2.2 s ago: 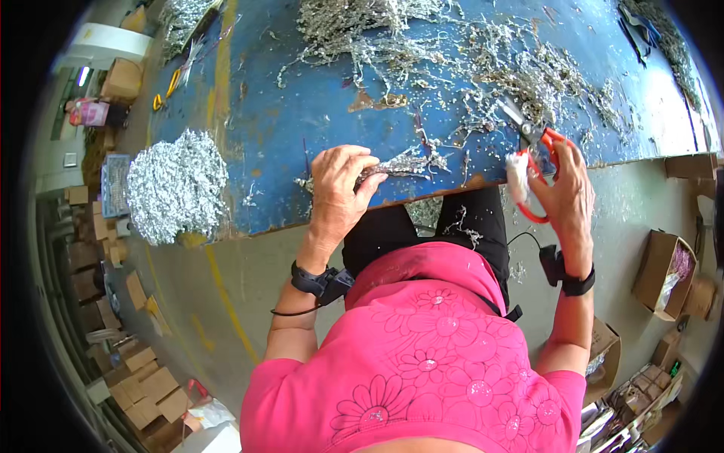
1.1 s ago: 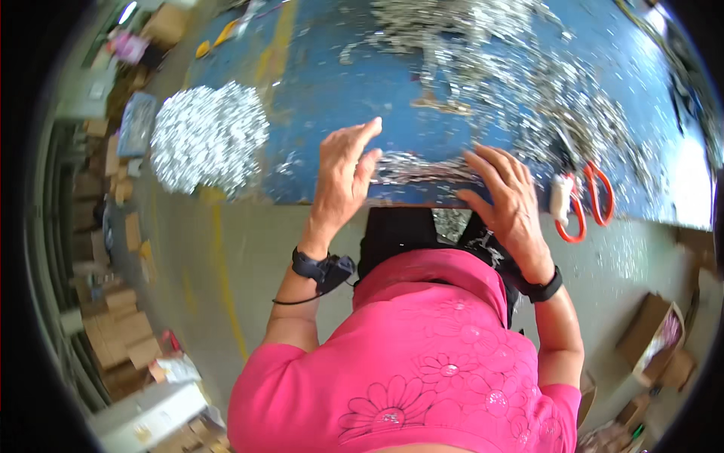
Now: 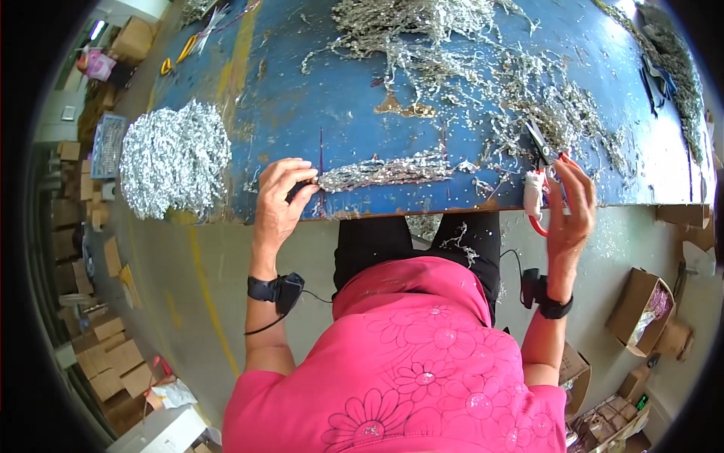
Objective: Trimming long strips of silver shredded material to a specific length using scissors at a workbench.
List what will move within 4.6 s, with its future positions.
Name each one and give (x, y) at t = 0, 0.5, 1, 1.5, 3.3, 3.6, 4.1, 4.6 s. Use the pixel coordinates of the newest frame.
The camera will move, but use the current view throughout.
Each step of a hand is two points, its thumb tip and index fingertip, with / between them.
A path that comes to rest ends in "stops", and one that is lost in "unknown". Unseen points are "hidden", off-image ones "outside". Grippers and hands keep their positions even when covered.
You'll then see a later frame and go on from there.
red-handled scissors with white wrap: (547, 170) (548, 168) (554, 172) (562, 215) (578, 179) (558, 161) (561, 161) (545, 170)
silver tinsel tassel: (382, 172) (384, 171) (373, 174) (370, 172) (391, 165) (345, 177) (155, 144) hidden
left hand: (312, 188)/(312, 174) (323, 179)/(320, 156) (440, 180)/(440, 168) (437, 169)/(438, 160) (327, 181)/(321, 166) (293, 205)/(287, 191) (122, 125)/(120, 126) (283, 177)/(272, 164)
right hand: (543, 184)/(552, 164) (551, 204)/(573, 167) (556, 203)/(575, 193) (527, 251)/(532, 228) (559, 195)/(571, 176) (550, 181)/(566, 151) (557, 188)/(569, 160) (542, 195)/(560, 169)

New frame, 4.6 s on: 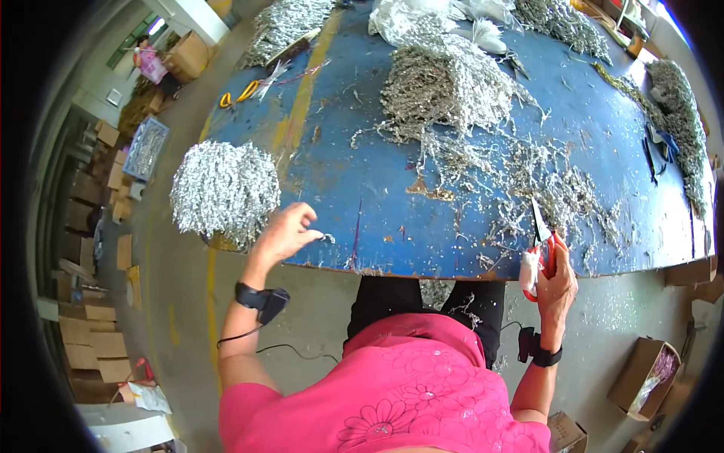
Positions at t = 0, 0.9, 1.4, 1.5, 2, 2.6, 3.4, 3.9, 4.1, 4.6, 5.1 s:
red-handled scissors with white wrap: (542, 243) (539, 240) (557, 233) (532, 239) (545, 225) (566, 218) stops
silver tinsel tassel: (452, 154) (429, 134) (406, 29) (420, 36) (365, 143) (423, 222) (509, 264) (497, 282) (489, 277) (459, 223) (468, 264)
left hand: (318, 232)/(310, 219) (392, 97)/(391, 95) (363, 2)/outside (353, 11)/(357, 7) (312, 82)/(319, 75) (405, 192)/(407, 187) (366, 213)/(358, 198) (508, 264)/(529, 240) (495, 254)/(508, 243) (447, 177)/(446, 163) (443, 256)/(447, 243)
right hand: (539, 266)/(556, 242) (535, 263)/(553, 240) (552, 256)/(568, 233) (529, 267)/(545, 241) (545, 239)/(554, 217) (420, 243)/(424, 216) (545, 245)/(527, 231) (516, 270)/(496, 264) (494, 270)/(474, 265) (472, 289)/(477, 260) (456, 290)/(455, 274)

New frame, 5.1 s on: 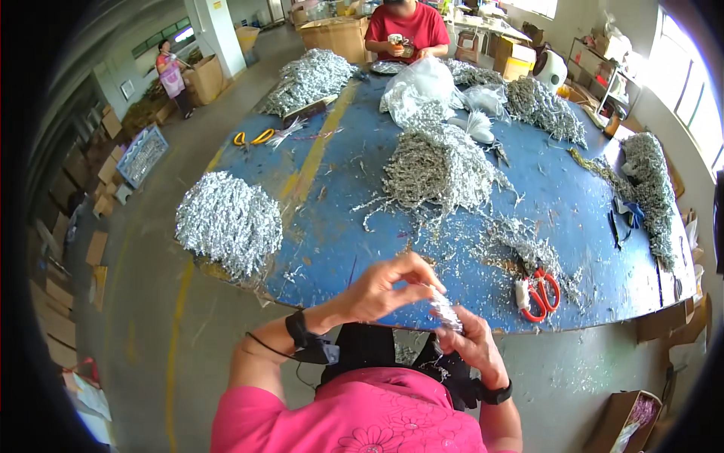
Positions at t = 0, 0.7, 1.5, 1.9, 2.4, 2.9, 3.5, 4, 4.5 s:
silver tinsel tassel: (446, 314) (401, 287) (393, 296) (394, 296) (388, 299) (387, 298) (389, 298) (380, 297) (387, 300)
left hand: (432, 294)/(435, 285) (352, 277)/(354, 274) (336, 290)/(342, 287) (335, 290)/(342, 287) (329, 291)/(337, 288) (325, 291)/(332, 286) (327, 288)/(336, 286) (431, 312)/(436, 301) (425, 312)/(430, 305)
right hand: (436, 332)/(435, 320) (446, 306)/(442, 287) (442, 304)/(440, 292) (446, 306)/(442, 292) (440, 309)/(436, 295) (442, 311)/(440, 297) (447, 311)/(446, 297) (439, 312)/(440, 297) (532, 306)/(539, 291)

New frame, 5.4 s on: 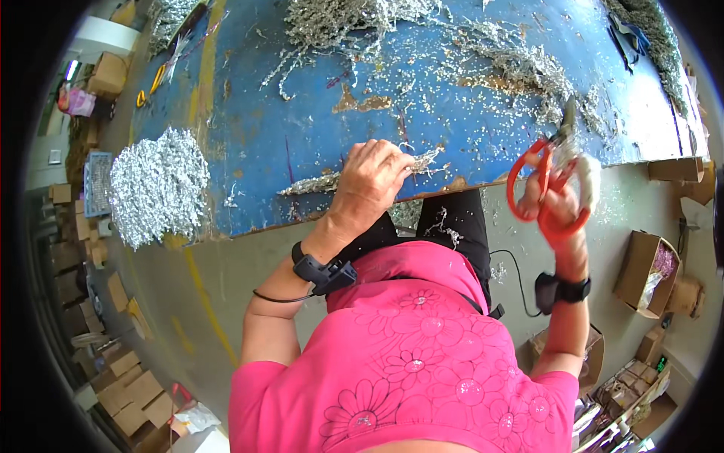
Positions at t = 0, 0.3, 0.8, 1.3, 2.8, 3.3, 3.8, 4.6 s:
red-handled scissors with white wrap: (559, 159) (470, 233) (441, 223) (442, 224) (447, 222) (454, 222) (448, 220) (456, 228)
left hand: (406, 171)/(409, 162) (401, 168)/(405, 160) (403, 175)/(414, 166) (409, 180)/(419, 173) (408, 182)/(416, 177) (403, 174)/(410, 166) (404, 176)/(409, 167) (401, 172)/(410, 160)
right hand: (550, 189)/(523, 157) (454, 293)/(453, 236) (421, 281)/(435, 211) (421, 269)/(432, 219) (438, 246)/(443, 231) (439, 252)/(439, 225) (429, 248)/(440, 220) (445, 255)/(444, 231)

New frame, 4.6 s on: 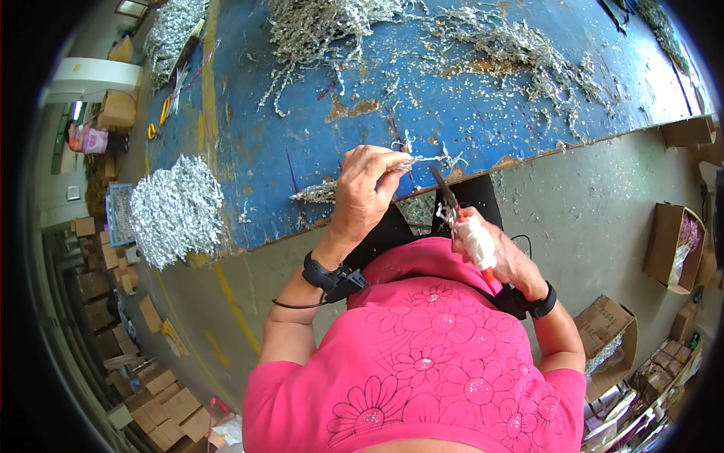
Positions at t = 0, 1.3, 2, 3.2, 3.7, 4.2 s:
red-handled scissors with white wrap: (462, 221) (451, 210) (452, 210) (446, 217) stops
left hand: (400, 171)/(406, 157) (408, 175)/(403, 163) (406, 177)/(406, 163) (399, 169)/(389, 156) (394, 162)/(395, 150) (387, 154)/(399, 150)
right hand: (455, 249)/(454, 224) (441, 235)/(451, 211) (441, 233)/(452, 212) (440, 239)/(443, 195) (439, 237)/(442, 192) (439, 234)/(446, 188)

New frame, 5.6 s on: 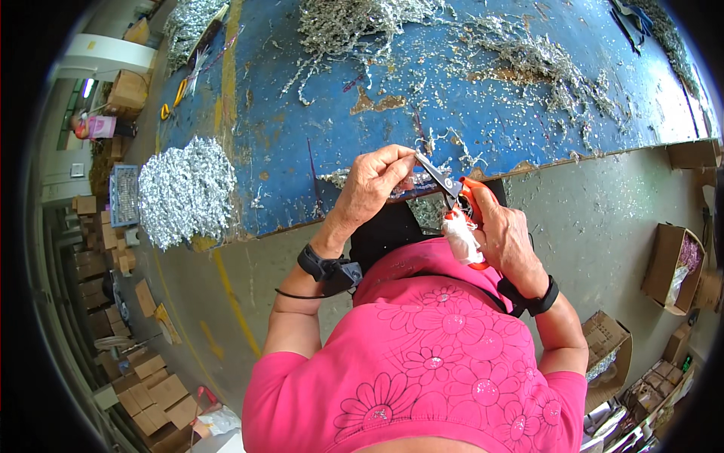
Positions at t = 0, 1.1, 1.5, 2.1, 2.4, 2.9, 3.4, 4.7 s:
red-handled scissors with white wrap: (456, 202) (518, 193) (505, 204) (486, 214) (485, 206) (482, 208) (484, 209) (527, 114)
silver tinsel tassel: (377, 179) (379, 175) (383, 172) (379, 171) (383, 171) (374, 146) (358, 161) (340, 155)
left hand: (411, 159)/(419, 160) (407, 146)/(413, 144) (406, 159)/(405, 150) (413, 175)/(416, 161) (376, 181)/(374, 164) (363, 158)/(356, 134) (321, 188)/(317, 175) (286, 183)/(278, 171)
right hand: (458, 222)/(468, 185) (497, 208)/(491, 192) (483, 228)/(489, 202) (474, 241)/(481, 216) (475, 238)/(479, 218) (469, 243)/(473, 216) (476, 242)/(474, 218) (437, 150)/(428, 128)

